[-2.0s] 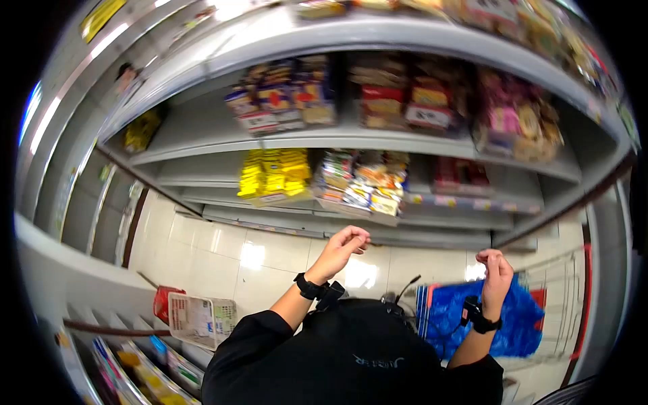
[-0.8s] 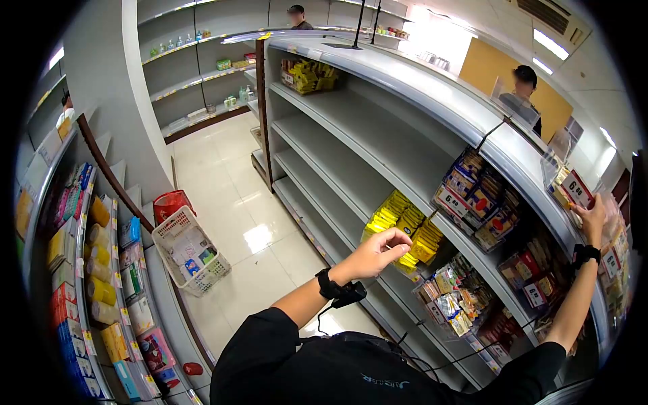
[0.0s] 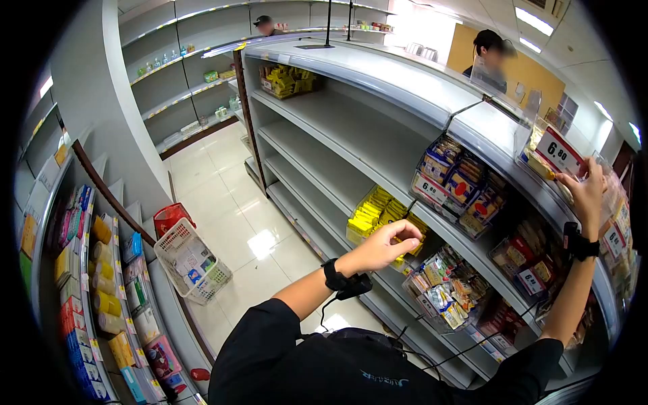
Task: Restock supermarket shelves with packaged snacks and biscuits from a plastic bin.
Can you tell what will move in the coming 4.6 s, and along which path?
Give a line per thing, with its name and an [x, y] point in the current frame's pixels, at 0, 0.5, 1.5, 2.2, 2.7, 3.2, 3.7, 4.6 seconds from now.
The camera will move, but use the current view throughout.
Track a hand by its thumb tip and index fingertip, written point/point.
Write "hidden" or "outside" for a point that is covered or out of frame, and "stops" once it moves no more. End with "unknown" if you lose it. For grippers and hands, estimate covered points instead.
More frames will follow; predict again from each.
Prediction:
clear plastic snack bin with price tag: [555, 150] [549, 148] [567, 166] [497, 131] [293, 131] [259, 172] [287, 180] [324, 178]
stack of brown biscuit packets with blue edges: hidden hidden [588, 178] [536, 132] [326, 116] [279, 158] [307, 173] [339, 175]
orange and white snack packet: hidden hidden [570, 189] [511, 164] [276, 146] [251, 190] [279, 191] [314, 175]
round yellow cracker packet: hidden hidden [590, 208] [544, 178] [304, 154] [277, 195] [299, 199] [323, 185]
left hand: [419, 240]/[422, 234] [468, 191]/[466, 182] [547, 153]/[530, 126] [422, 144]/[418, 94] [195, 157]/[224, 129] [191, 190]/[210, 180] [232, 179]/[249, 180] [291, 152]/[301, 159]
right hand: [564, 172]/[580, 164] [563, 172]/[583, 153] [611, 200]/[602, 188] [583, 181]/[572, 145] [349, 172]/[384, 125] [286, 199]/[300, 171] [307, 199]/[320, 185] [335, 188]/[345, 191]

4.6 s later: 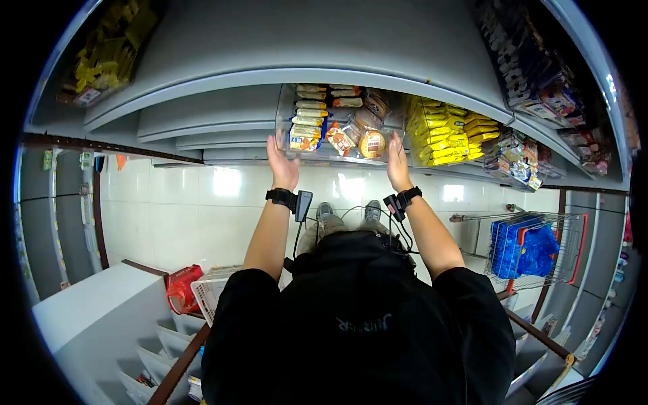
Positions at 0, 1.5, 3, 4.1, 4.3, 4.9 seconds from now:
stack of brown biscuit packets with blue edges: [371, 109] [367, 101] [367, 101] [352, 129] stops
orange and white snack packet: [340, 139] [331, 130] [339, 121] [343, 116] stops
left hand: [269, 136]/[282, 126] [271, 164]/[280, 156] [272, 174]/[283, 171] [268, 184]/[279, 183] stops
right hand: [395, 139]/[396, 127] [333, 137]/[343, 126] [346, 133]/[355, 115] [343, 110]/[357, 102] [345, 101]/[356, 94] [354, 136]/[365, 120]

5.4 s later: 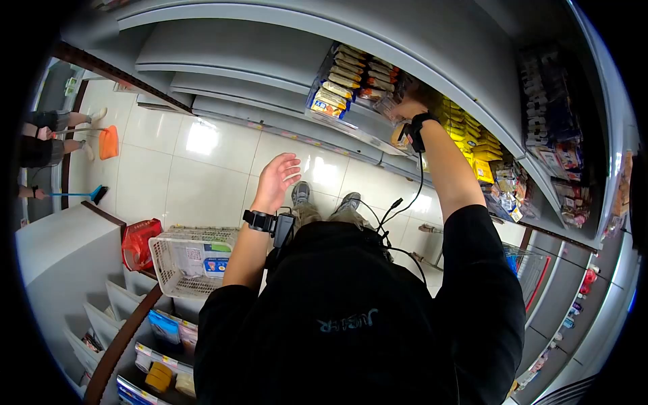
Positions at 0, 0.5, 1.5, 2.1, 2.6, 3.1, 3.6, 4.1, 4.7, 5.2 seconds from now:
stack of brown biscuit packets with blue edges: [393, 105] [400, 96] [472, 237] [511, 300] [530, 270] [541, 237] [560, 240] [554, 237] [547, 238] [542, 238]
left hand: [283, 152]/[294, 154] [277, 153]/[288, 155] [454, 251]/[464, 212] [498, 306]/[507, 279] [515, 279]/[524, 253] [528, 246]/[533, 223] [549, 244]/[551, 222] [544, 239]/[544, 220] [537, 240]/[536, 221] [532, 239]/[530, 218]
right hand: [392, 109]/[414, 80] [396, 110]/[412, 80] [454, 251]/[467, 213] [488, 305]/[510, 280] [515, 281]/[524, 256] [526, 250]/[533, 228] [548, 248]/[553, 224] [543, 244]/[546, 225] [537, 243]/[537, 225] [547, 215]/[547, 205]

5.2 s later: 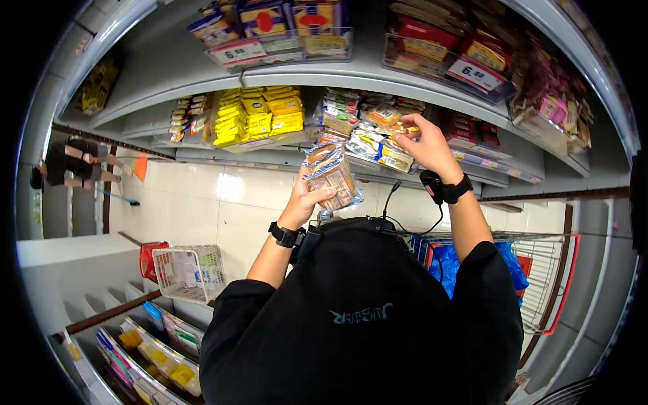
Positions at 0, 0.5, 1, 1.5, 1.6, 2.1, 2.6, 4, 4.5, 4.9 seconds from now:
stack of brown biscuit packets with blue edges: [331, 177] [293, 176] [255, 176] [223, 180] [227, 181] [228, 194] [185, 192] [296, 209] [343, 203] [345, 202]
left hand: [333, 187]/[326, 153] [294, 185]/[289, 157] [254, 183]/[254, 156] [221, 191]/[222, 160] [223, 193]/[227, 163] [222, 205]/[226, 177] [184, 204]/[183, 176] [299, 228]/[292, 190] [343, 226]/[338, 185] [343, 224]/[340, 186]
right hand: [396, 136]/[401, 120] [370, 143]/[376, 123] [323, 139]/[331, 121] [253, 166]/[251, 146] [252, 172]/[252, 151] [308, 133]/[312, 114] [213, 197]/[212, 158] [440, 230]/[459, 207] [466, 227]/[478, 210] [458, 221]/[467, 206]

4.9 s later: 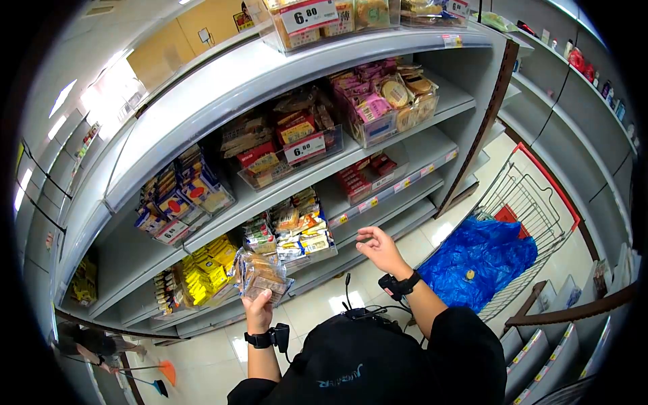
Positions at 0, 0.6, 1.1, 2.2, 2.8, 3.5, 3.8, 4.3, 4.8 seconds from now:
stack of brown biscuit packets with blue edges: [263, 276] [278, 271] [277, 276] [243, 305] [248, 305] [236, 314] [224, 314] [217, 312] [247, 294]
left hand: [267, 290]/[257, 269] [290, 289]/[269, 258] [287, 291]/[268, 264] [247, 318]/[237, 297] [253, 315]/[244, 296] [245, 327]/[228, 301] [241, 331]/[219, 303] [235, 332]/[207, 300] [264, 319]/[250, 286]
right hand: [358, 244]/[360, 230] [339, 259]/[337, 241] [334, 264]/[333, 248] [336, 207]/[337, 194] [323, 266]/[323, 255] [282, 290]/[279, 278] [251, 339]/[232, 288] [229, 332]/[215, 288] [249, 318]/[248, 274]

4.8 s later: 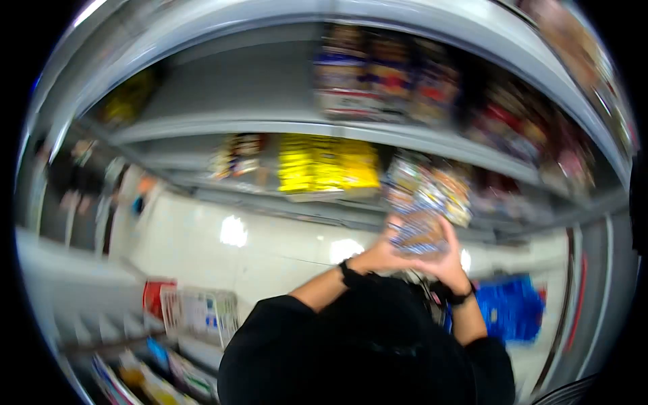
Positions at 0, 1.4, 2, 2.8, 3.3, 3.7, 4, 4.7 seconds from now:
stack of brown biscuit packets with blue edges: [418, 232] [453, 215] [371, 213] [298, 221] [288, 220] [237, 209] [188, 206] [154, 192]
left hand: [414, 267]/[420, 225] [465, 238]/[445, 193] [381, 239]/[358, 192] [307, 242]/[286, 202] [305, 233]/[277, 205] [244, 221]/[230, 197] [189, 217]/[186, 197] [153, 201]/[153, 186]
right hand: [413, 262]/[435, 213] [460, 242]/[459, 195] [380, 244]/[381, 189] [311, 249]/[308, 199] [342, 203]/[346, 182] [319, 200]/[327, 189] [258, 194]/[265, 185] [226, 171]/[227, 171]

